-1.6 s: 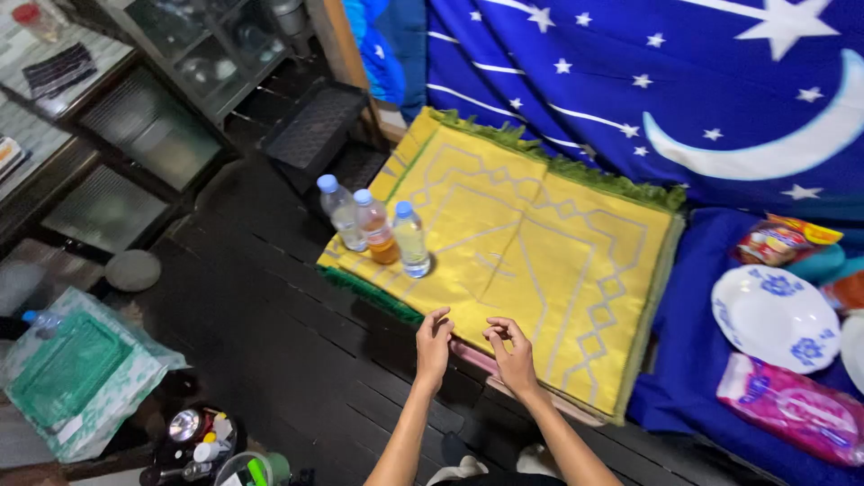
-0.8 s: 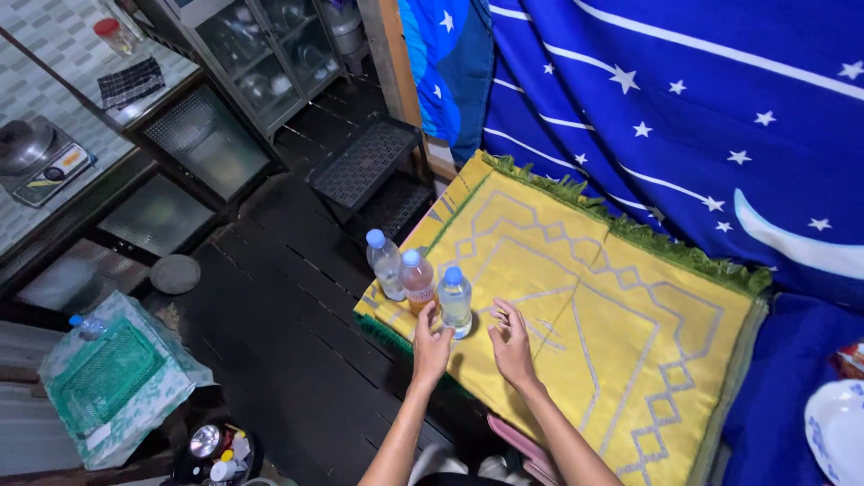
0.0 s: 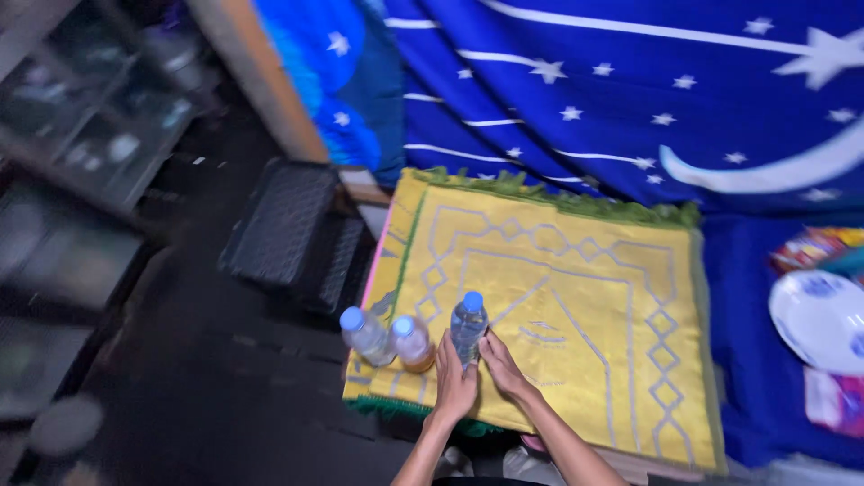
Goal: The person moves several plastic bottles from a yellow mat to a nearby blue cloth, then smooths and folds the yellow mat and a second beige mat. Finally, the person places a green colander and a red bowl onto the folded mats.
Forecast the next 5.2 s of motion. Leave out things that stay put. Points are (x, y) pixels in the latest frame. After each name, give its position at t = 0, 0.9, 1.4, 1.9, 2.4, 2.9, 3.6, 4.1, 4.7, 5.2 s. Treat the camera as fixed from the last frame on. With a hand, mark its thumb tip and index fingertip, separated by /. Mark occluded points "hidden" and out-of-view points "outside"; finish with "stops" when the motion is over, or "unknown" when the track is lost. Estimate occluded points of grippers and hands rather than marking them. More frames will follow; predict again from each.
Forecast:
clear water bottle with blue cap: (468, 328) (693, 372) (852, 443) outside outside outside outside outside outside outside
left hand: (474, 362)/(447, 330) (691, 407)/(698, 363) outside outside outside outside outside outside outside outside
right hand: (480, 337)/(470, 320) (698, 395)/(694, 386) outside outside outside outside outside outside outside outside

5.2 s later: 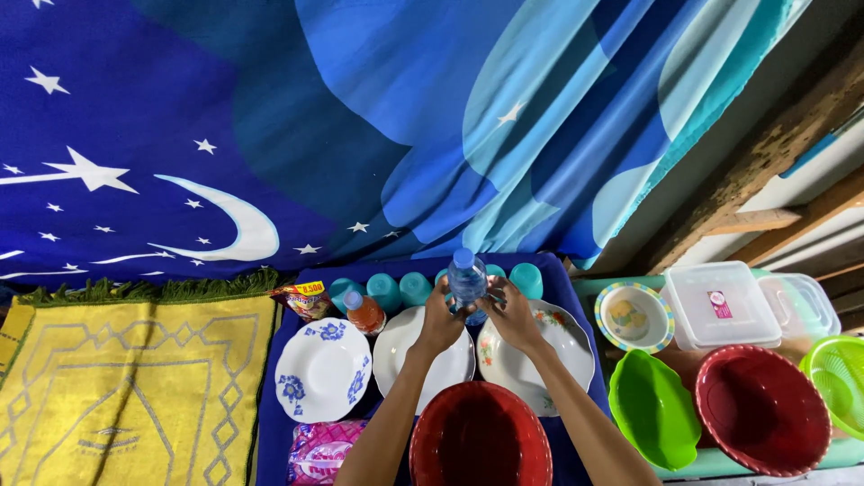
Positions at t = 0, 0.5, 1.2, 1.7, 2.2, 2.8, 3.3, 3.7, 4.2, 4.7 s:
clear water bottle with blue cap: (467, 282) (474, 289) (477, 282) (479, 276) (481, 278) (482, 285) (479, 283) (483, 294) (482, 283) (482, 283)
left hand: (476, 303)/(464, 275) (478, 308)/(467, 281) (481, 313)/(465, 282) (483, 311)/(462, 276) (478, 312)/(463, 283) (478, 317)/(465, 284) (476, 317)/(464, 284) (476, 326)/(473, 290) (480, 320)/(469, 284) (478, 319)/(465, 286)
right hand: (478, 298)/(485, 282) (483, 303)/(491, 286) (478, 306)/(492, 286) (480, 305)/(489, 287) (482, 305)/(491, 285) (479, 308)/(491, 292) stops

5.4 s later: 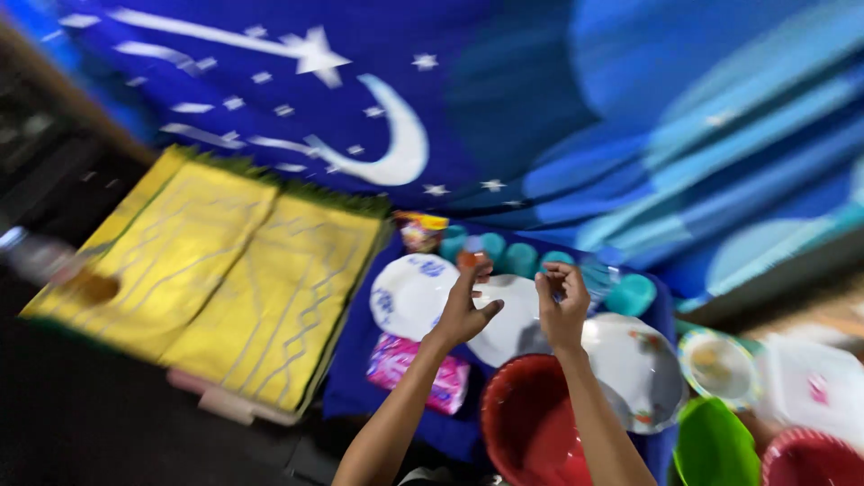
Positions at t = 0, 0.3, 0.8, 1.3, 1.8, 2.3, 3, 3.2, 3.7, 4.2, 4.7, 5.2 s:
labeled bottle with amber liquid: (65, 270) (65, 270) (65, 270) (65, 270) (65, 270) (65, 270) (19, 247) (9, 251) (11, 248) (24, 238) (65, 235) (159, 294)
left hand: (501, 304)/(488, 263) (407, 324)/(394, 296) (269, 380)/(252, 363) (152, 412)/(140, 396) (61, 379)/(45, 368) (55, 318)/(38, 308) outside outside outside outside (14, 251)/(12, 210) (107, 313)/(123, 264)
right hand: (539, 276)/(547, 268) (433, 302)/(433, 290) (300, 353)/(298, 342) (186, 380)/(186, 370) (103, 349)/(105, 333) (98, 293)/(102, 284) (32, 260)/(50, 237) (9, 260)/(25, 233) (11, 259)/(22, 234) (22, 253)/(46, 227) (44, 252)/(84, 229) (128, 310)/(174, 295)

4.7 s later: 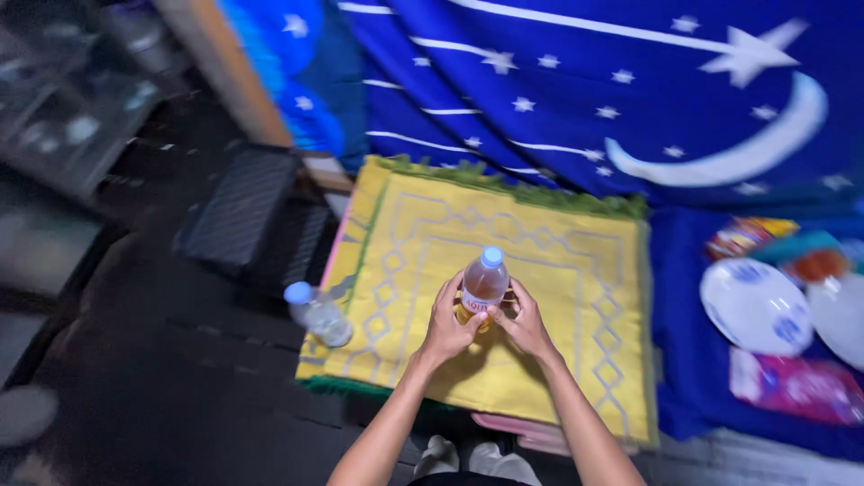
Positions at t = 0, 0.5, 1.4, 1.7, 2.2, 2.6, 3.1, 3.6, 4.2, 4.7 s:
labeled bottle with amber liquid: (483, 286) (669, 337) outside outside outside outside outside outside outside outside
left hand: (485, 314)/(468, 270) (666, 365)/(661, 312) outside outside outside outside outside outside outside outside
right hand: (487, 308)/(496, 276) (661, 356)/(674, 332) outside outside outside outside outside outside outside outside

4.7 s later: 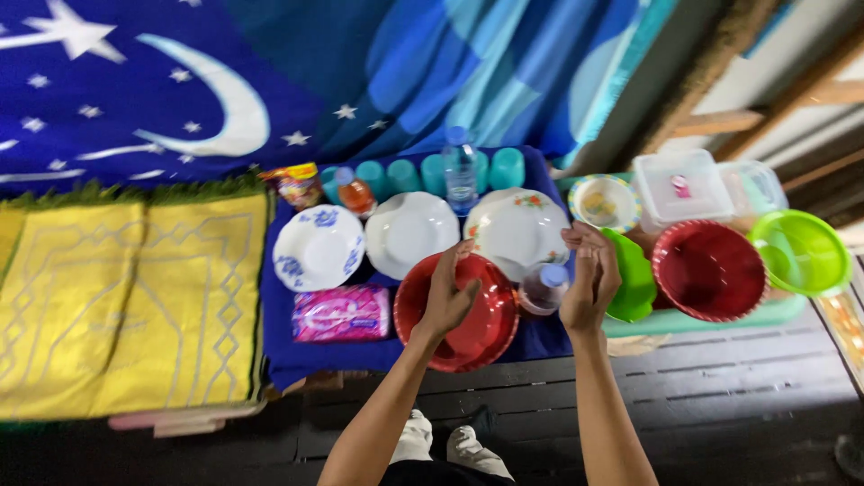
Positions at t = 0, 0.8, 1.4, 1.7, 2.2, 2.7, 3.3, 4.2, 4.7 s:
left hand: (478, 283)/(471, 241) (265, 335)/(244, 316) (129, 419)/(104, 412) (66, 433)/(40, 431) outside outside outside outside outside
right hand: (587, 247)/(577, 228) (310, 292)/(308, 287) (148, 361)/(153, 357) (85, 374)/(91, 372) outside/(6, 394) outside outside outside outside

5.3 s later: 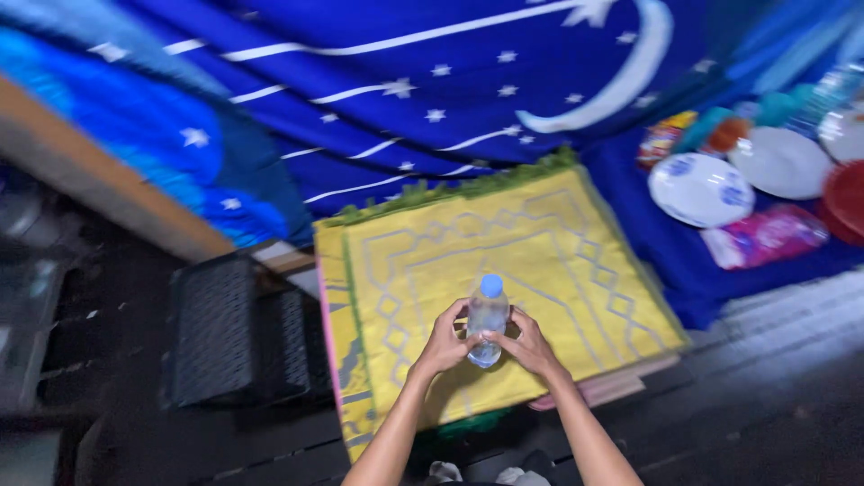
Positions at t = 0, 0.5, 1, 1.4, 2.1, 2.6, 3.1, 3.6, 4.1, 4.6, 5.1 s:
cloudy clear bottle with blue cap: (487, 320) (623, 298) (701, 268) (746, 245) (814, 217) (816, 168) (795, 152) (776, 155) (773, 164) (787, 160) (793, 157)
left hand: (486, 336)/(478, 303) (641, 305)/(638, 274) (722, 266)/(717, 238) (776, 239)/(768, 211) outside/(848, 184) outside/(861, 138) (841, 142)/(825, 119) (816, 144)/(803, 123) (813, 152)/(805, 130) (860, 145)/(831, 120) (857, 144)/(832, 113)
right hand: (485, 336)/(488, 312) (637, 307)/(642, 296) (721, 264)/(733, 256) (775, 236)/(779, 231) outside outside (860, 135)/(847, 125) (839, 137)/(823, 129) (830, 150)/(816, 140) (839, 149)/(825, 135) (811, 196)/(817, 177)

